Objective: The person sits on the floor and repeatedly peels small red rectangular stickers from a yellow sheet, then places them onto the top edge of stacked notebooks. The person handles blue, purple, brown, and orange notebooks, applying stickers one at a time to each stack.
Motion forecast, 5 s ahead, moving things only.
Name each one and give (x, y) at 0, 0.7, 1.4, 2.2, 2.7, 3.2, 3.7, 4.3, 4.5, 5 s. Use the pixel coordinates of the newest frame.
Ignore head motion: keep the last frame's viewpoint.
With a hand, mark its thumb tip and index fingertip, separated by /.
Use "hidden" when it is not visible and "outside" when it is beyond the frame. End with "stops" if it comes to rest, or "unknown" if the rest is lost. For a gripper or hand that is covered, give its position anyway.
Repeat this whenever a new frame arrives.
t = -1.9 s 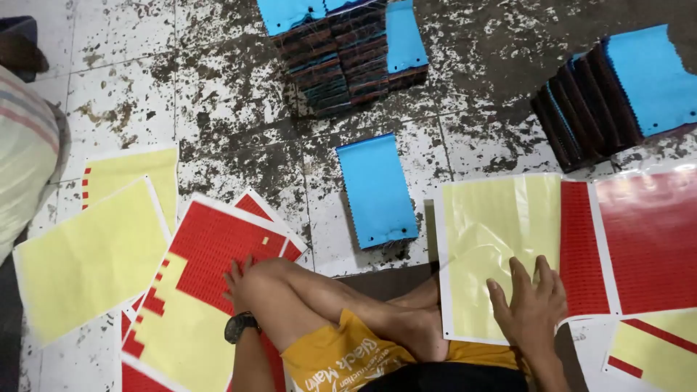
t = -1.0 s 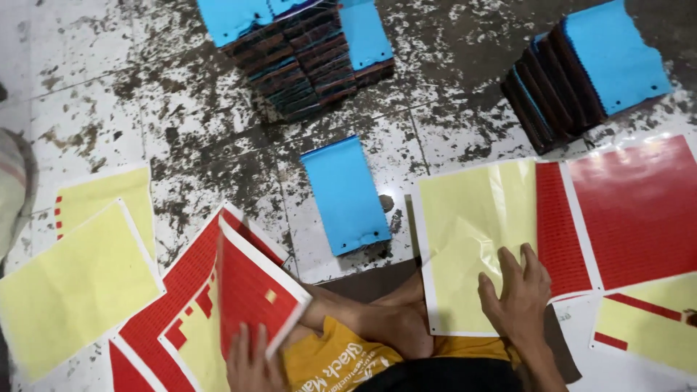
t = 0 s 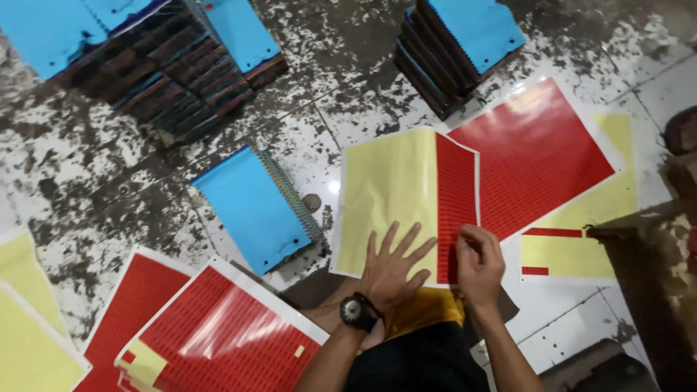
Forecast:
left hand: (430, 270)/(435, 237) (438, 263)/(435, 228) (444, 268)/(443, 264) (444, 260)/(439, 253) (440, 263)/(434, 242) (434, 261)/(423, 237) (431, 260)/(411, 233) (430, 256)/(415, 227) (430, 256)/(411, 223) (430, 256)/(410, 223)
right hand: (460, 239)/(462, 230) (445, 269)/(458, 257) (446, 266)/(457, 263) (444, 263)/(454, 263) (445, 262)/(457, 255) (444, 262)/(450, 261) (445, 254)/(456, 249) (441, 254)/(451, 256) (443, 253)/(450, 256) (442, 249)/(456, 247)

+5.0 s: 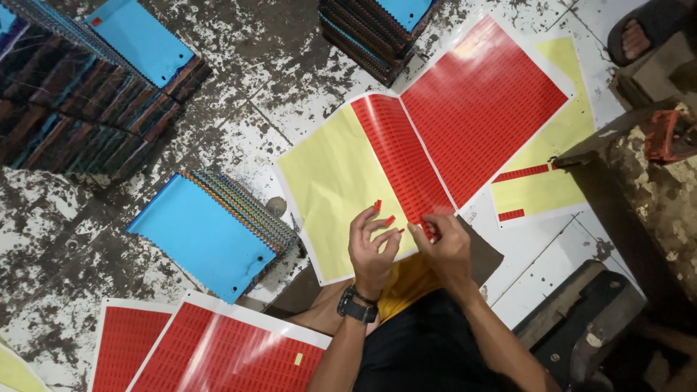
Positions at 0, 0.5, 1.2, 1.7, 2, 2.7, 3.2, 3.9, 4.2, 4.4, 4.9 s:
left hand: (400, 235)/(373, 207) (382, 228)/(365, 207) (365, 227)/(357, 210) (363, 222)/(357, 207) (359, 220)/(354, 207) (352, 221)/(345, 208) (344, 214)/(340, 203) (146, 312)/(178, 293) (131, 307)/(173, 289) (130, 302)/(172, 287) (123, 280)/(123, 265)
right hand: (411, 224)/(424, 219) (408, 237)/(415, 235) (411, 219)/(422, 212) (411, 220)/(419, 220) (377, 270)/(385, 264) (409, 212)/(418, 211) (366, 268)/(376, 255) (207, 269)/(196, 266) (188, 281)/(183, 281) (187, 279)/(180, 278) (166, 242)/(166, 239)

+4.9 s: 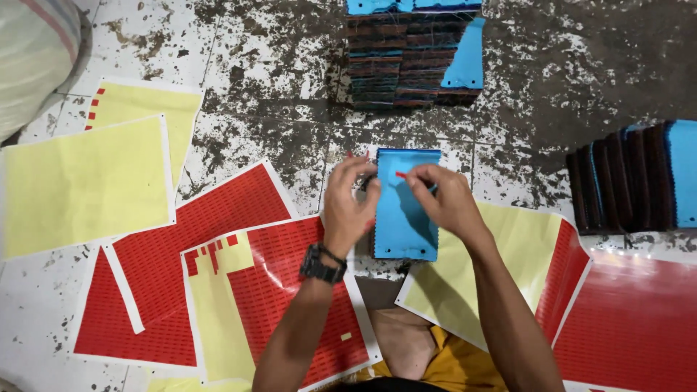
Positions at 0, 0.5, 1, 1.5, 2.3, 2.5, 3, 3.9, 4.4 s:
left hand: (375, 179)/(376, 169) (376, 163)/(377, 150) (386, 158)/(377, 153) (361, 156)/(355, 138) (368, 160)/(370, 144) (377, 160)/(383, 146) (387, 159)/(384, 152) (356, 155)/(354, 137) (371, 165)/(377, 146)
right hand: (410, 183)/(408, 180) (397, 164)/(394, 162) (398, 166)/(398, 154) (406, 152)/(408, 158) (398, 166)/(395, 165) (399, 160)/(395, 158) (400, 163)/(401, 149) (400, 160)/(408, 169) (392, 173)/(389, 169)

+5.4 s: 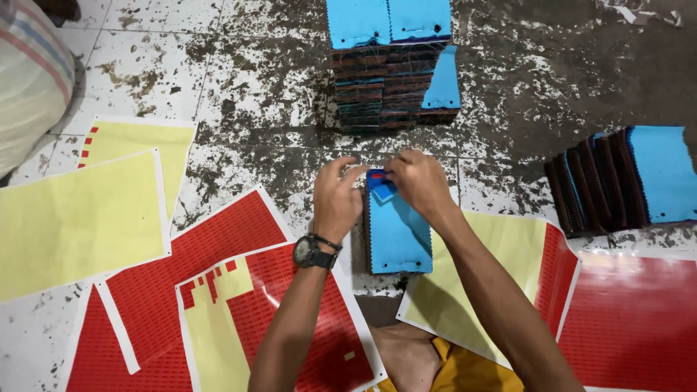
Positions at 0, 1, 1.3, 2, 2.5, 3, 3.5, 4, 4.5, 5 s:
left hand: (348, 184)/(366, 168) (349, 182)/(355, 165) (353, 187)/(367, 178) (346, 180)/(355, 163) (374, 159)/(371, 155) (349, 166)/(352, 161) (353, 182)/(370, 176) (354, 180)/(371, 175) (357, 157)/(361, 148) (355, 151)/(359, 145)
right hand: (390, 176)/(391, 172) (384, 182)/(380, 181) (382, 180)/(380, 178) (389, 168)/(395, 175) (383, 194)/(378, 188) (387, 182)/(384, 178) (381, 183)/(380, 181) (393, 169)/(398, 175) (387, 194)/(379, 188) (380, 195)/(375, 193)

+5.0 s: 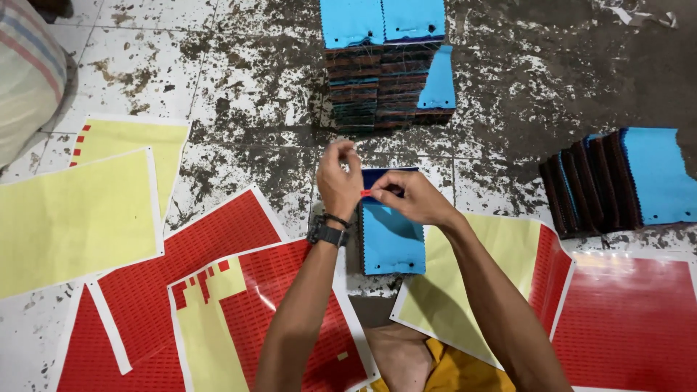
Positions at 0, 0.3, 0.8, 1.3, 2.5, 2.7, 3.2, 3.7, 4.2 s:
left hand: (349, 151)/(353, 145) (340, 168)/(345, 163) (349, 179)/(365, 176) (337, 176)/(348, 162) (336, 176)/(346, 172) (340, 181)/(352, 178) (349, 177)/(367, 176) (342, 182)/(356, 167) (358, 176)/(375, 177)
right hand: (374, 195)/(369, 194) (379, 180)/(376, 180) (377, 185)/(376, 182) (384, 171)/(390, 176) (376, 178)/(373, 176) (377, 178)/(376, 177) (379, 184)/(378, 178) (387, 168)/(396, 176) (386, 193)/(384, 177)

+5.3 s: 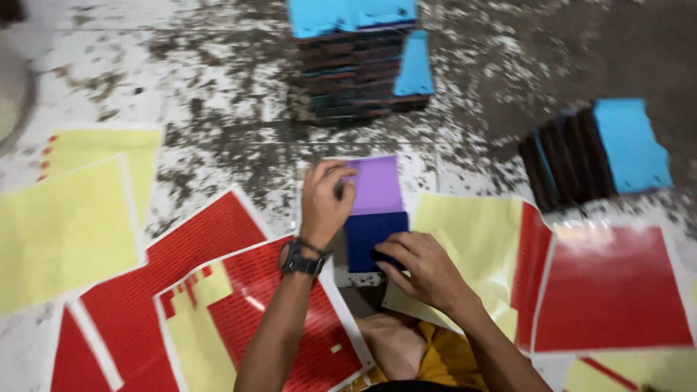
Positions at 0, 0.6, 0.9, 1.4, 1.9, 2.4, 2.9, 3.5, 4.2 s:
half-peeled yellow and red sticker sheet: (468, 267) (475, 263) (480, 264) (478, 266) (478, 264) (477, 264) (482, 264) (483, 265) (477, 268)
left hand: (352, 183)/(358, 173) (499, 313)/(506, 302) (500, 318)/(505, 305) (511, 310)/(507, 309) (504, 309)/(500, 283) (499, 301)/(494, 272) (510, 303)/(496, 262) (502, 298)/(486, 254) (493, 286)/(481, 251)
right hand: (383, 264)/(380, 248) (517, 315)/(526, 310) (512, 310)/(524, 314) (522, 322)/(527, 312) (509, 313)/(516, 309) (513, 301)/(521, 304) (519, 313)/(521, 303) (510, 302)/(516, 301) (517, 295)/(524, 295)

